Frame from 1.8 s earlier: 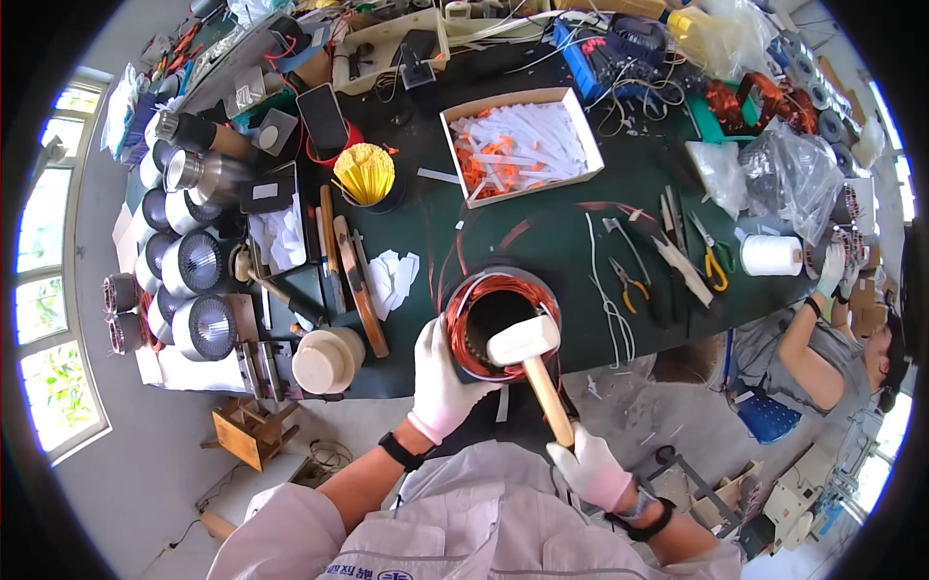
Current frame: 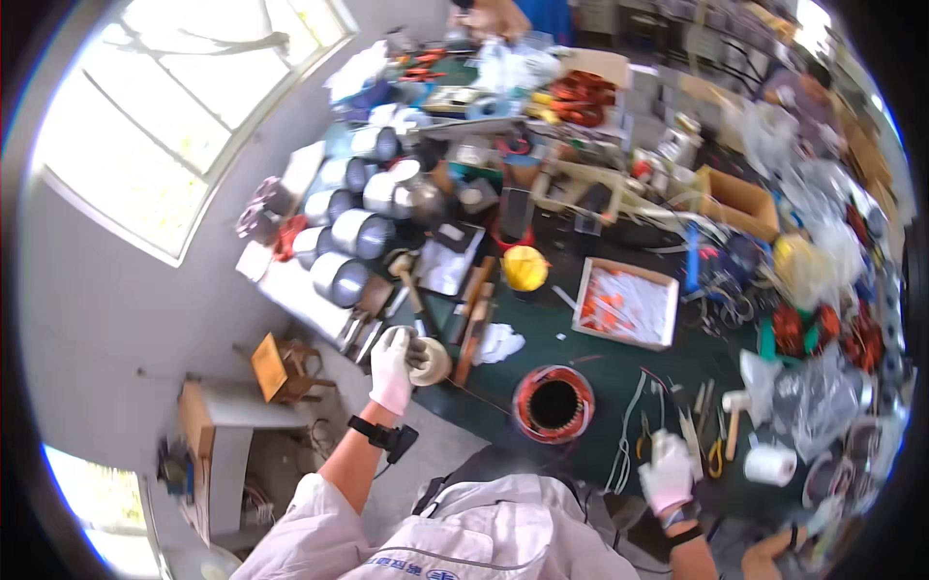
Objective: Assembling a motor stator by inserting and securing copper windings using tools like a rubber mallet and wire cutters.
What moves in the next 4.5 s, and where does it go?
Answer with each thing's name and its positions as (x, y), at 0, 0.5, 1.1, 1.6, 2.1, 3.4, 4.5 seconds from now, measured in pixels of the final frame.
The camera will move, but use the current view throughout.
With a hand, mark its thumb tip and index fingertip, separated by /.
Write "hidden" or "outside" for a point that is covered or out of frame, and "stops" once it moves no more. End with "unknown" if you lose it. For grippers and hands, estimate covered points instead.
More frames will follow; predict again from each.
beige stepped forming plug: (428, 361) (428, 361) (426, 357) (545, 408) (553, 403) stops
pale wooden paddle with black tape: (688, 435) (688, 435) (688, 435) (688, 435) (688, 435) (688, 435) (597, 422)
left hand: (403, 332)/(415, 333) (348, 366)/(354, 364) (428, 380)/(436, 350) (525, 435)/(549, 394) (554, 419)/(551, 402) (589, 398)/(584, 396) (542, 420)/(574, 400)
right hand: (645, 466)/(660, 434) (681, 389)/(663, 398) (571, 466)/(579, 467) (574, 452)/(582, 446) (553, 424)/(569, 416) (637, 429)/(645, 413) (565, 472)/(575, 467)

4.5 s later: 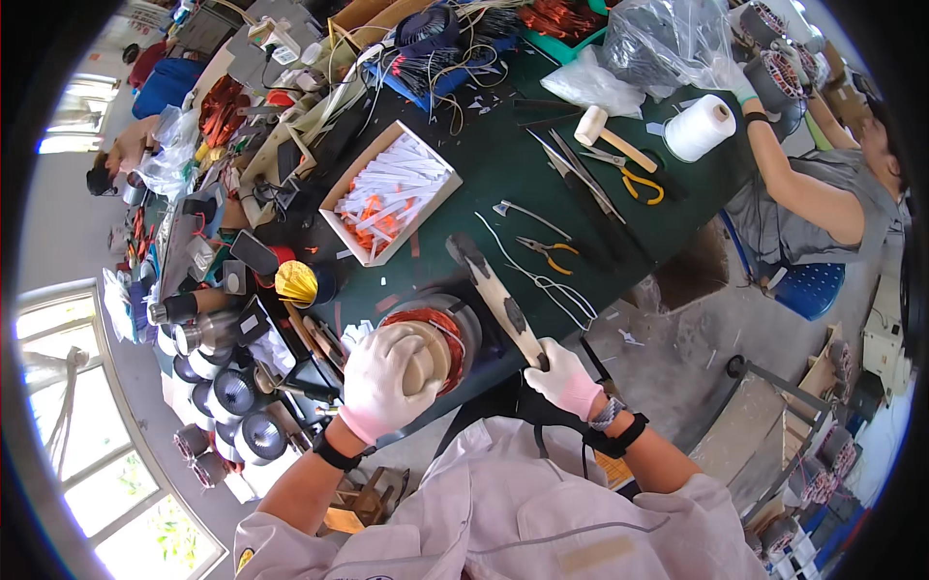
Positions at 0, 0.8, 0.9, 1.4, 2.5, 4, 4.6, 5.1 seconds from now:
motor stator with copper windings: (436, 341) (434, 342) (428, 344) (431, 348) (427, 358) (443, 357) (445, 349) (434, 346)
pale wooden paddle with black tape: (498, 302) (518, 290) (468, 339) (514, 308) (461, 349) (547, 304) (518, 309) (468, 336)
left hand: (432, 380)/(423, 341) (418, 384)/(419, 354) (417, 385)/(423, 357) (410, 388)/(408, 358) (417, 393)/(411, 363) (431, 406)/(444, 378) (429, 388)/(440, 355) (425, 370)/(424, 343)
right hand: (528, 370)/(535, 351) (498, 389)/(505, 380) (493, 396)/(500, 387) (508, 396)/(512, 386) (489, 419)/(495, 405) (518, 394)/(525, 381) (509, 401)/(514, 388) (486, 410)/(494, 395)

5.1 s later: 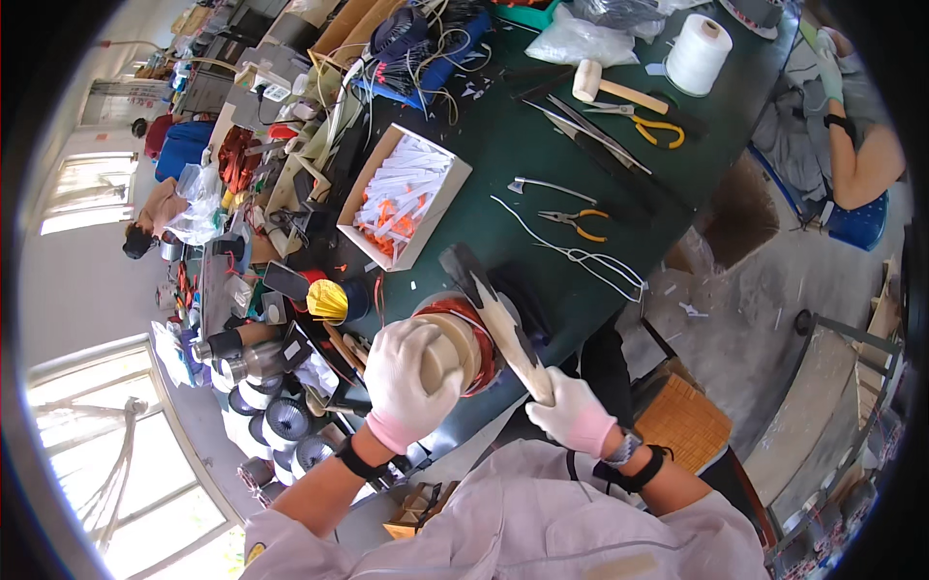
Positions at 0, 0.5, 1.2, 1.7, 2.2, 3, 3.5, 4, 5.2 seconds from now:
beige stepped forming plug: (441, 354) (440, 350) (344, 413) (336, 421) (479, 209) (500, 117) stops
pale wooden paddle with black tape: (498, 322) (523, 290) (491, 334) (493, 372) (660, 235) (610, 176) stops
left hand: (449, 364)/(439, 333) (456, 392)/(440, 329) (345, 423)/(308, 400) (327, 433)/(296, 414) (482, 230)/(429, 168) (403, 375)/(417, 358) (524, 471)/(529, 472) (576, 419)/(581, 410) (492, 410)/(492, 407)
right hand: (530, 402)/(538, 384) (546, 384)/(560, 370) (563, 389)/(570, 369) (569, 404)/(578, 385) (693, 304)/(706, 288) (617, 317)/(612, 307) (571, 306)/(572, 294) (581, 279)/(575, 255) (541, 302)/(544, 295)

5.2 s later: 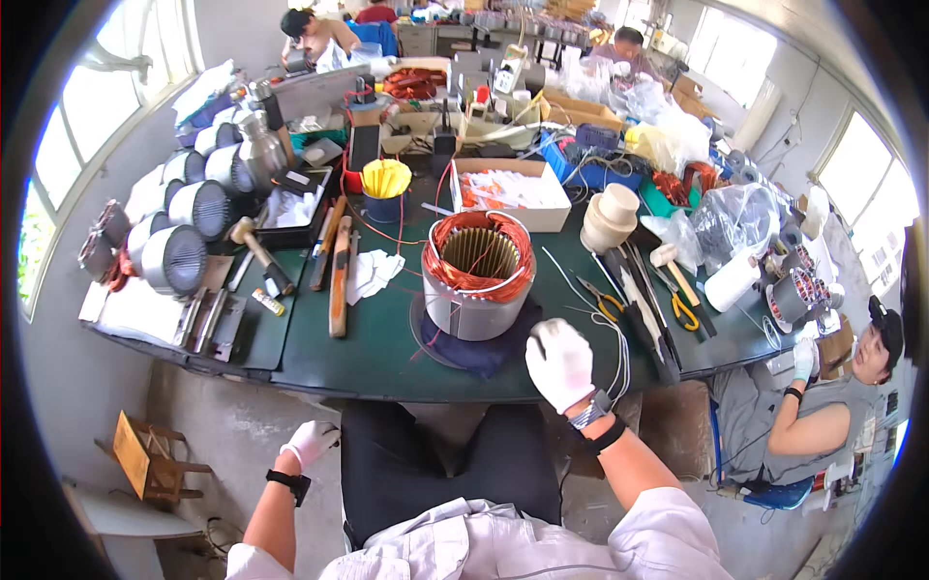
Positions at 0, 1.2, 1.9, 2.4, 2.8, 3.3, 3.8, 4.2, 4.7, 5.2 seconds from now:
motor stator with copper windings: (478, 273) (478, 273) (478, 273) (478, 273) (478, 273) (480, 274) (484, 275) (507, 260) (482, 277) (482, 277)
white binding string: (607, 322) (607, 322) (607, 322) (598, 329) (576, 287) stops
yellow-handled pliers: (602, 300) (602, 300) (602, 300) (602, 300) (602, 300) (594, 305) (614, 343) (636, 346) (580, 332) (524, 311)
left hand: (339, 433)/(337, 433) (332, 102)/(342, 130) (451, 224)/(453, 233) (341, 290)/(339, 258) (346, 334)/(344, 300) (474, 323)/(486, 285) (475, 312)/(489, 281) (421, 214)/(420, 123) (464, 277)/(463, 248) (475, 286)/(466, 281)
right hand: (532, 339)/(539, 336) (586, 143)/(573, 159) (497, 341)/(500, 319) (605, 370)/(615, 356) (612, 319)/(624, 290) (603, 319)/(604, 318) (609, 344)/(623, 358) (640, 356)/(641, 356) (580, 338)/(592, 345) (529, 332)/(538, 338)

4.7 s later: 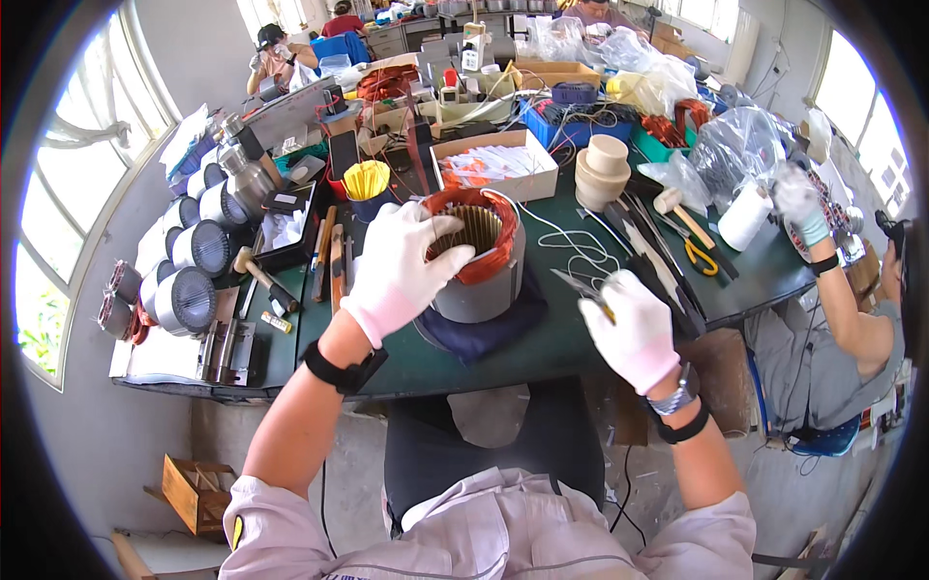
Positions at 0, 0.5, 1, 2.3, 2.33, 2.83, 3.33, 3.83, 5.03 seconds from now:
motor stator with copper windings: (470, 252) (472, 253) (470, 261) (447, 257) (449, 256) (463, 255) (465, 256) (463, 256) (486, 256)
yellow-handled pliers: (589, 294) (525, 280) (530, 275) hidden hidden (516, 275) (540, 282) hidden (548, 287)
left hand: (454, 256)/(448, 226) (467, 263)/(459, 260) (477, 249)/(465, 252) (478, 234)/(469, 236) (474, 235)/(464, 243) (472, 252)/(463, 258) (477, 247)/(456, 258) (462, 239)/(448, 256) (489, 302)/(466, 270)
right hand: (590, 301)/(605, 307) (532, 303)/(542, 307) (531, 283)/(554, 286) (492, 270)/(497, 266) (488, 270)/(495, 265) (517, 290)/(533, 298) (533, 287)/(554, 294) (513, 267)/(524, 267) (555, 297)/(572, 303)

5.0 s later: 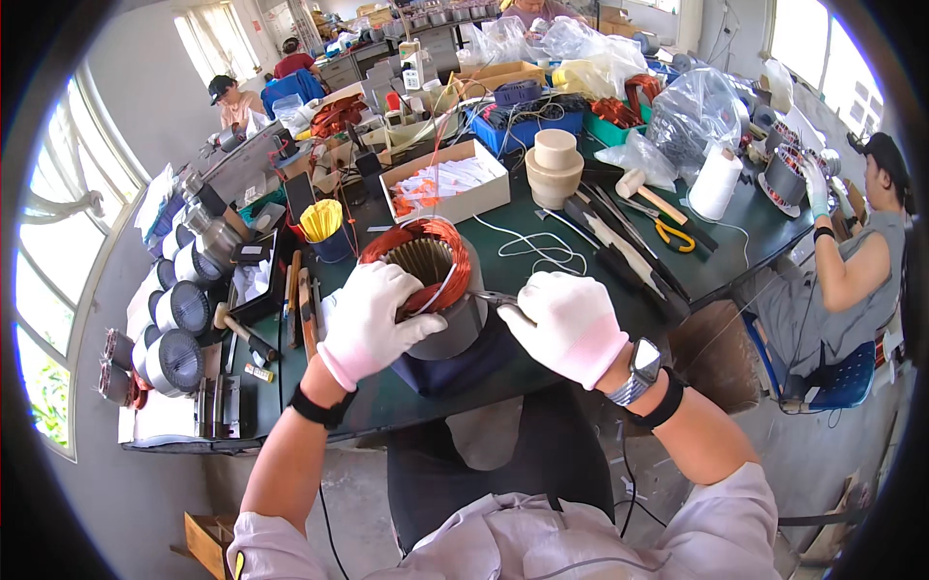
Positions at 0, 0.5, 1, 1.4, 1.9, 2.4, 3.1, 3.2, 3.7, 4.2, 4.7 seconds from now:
motor stator with copper windings: (425, 284) (415, 289) (415, 297) (416, 302) (412, 300) (406, 294) (414, 305) (413, 304) (403, 298) stops
yellow-handled pliers: (502, 302) (484, 309) (465, 317) (471, 317) (480, 317) (496, 321) (520, 326) (503, 318) (471, 320) (462, 325) (452, 329)
left hand: (442, 329)/(415, 300) (428, 295)/(416, 308) (428, 286)/(419, 295) (423, 284)/(408, 300) (424, 293)/(418, 300) (424, 287)/(413, 303) (324, 323)/(307, 286) (412, 322)/(405, 285) (408, 318)/(402, 308) (412, 302)/(399, 310) (408, 297)/(407, 302)
right hand: (508, 312)/(529, 314) (476, 317)/(490, 316) (480, 338)/(491, 337) (470, 313)/(492, 310) (489, 334)/(507, 342) (454, 308)/(479, 309) (527, 339)/(551, 344) (515, 330)/(535, 335) (482, 337)/(499, 339) (458, 302)/(466, 297) (472, 348)/(481, 349)

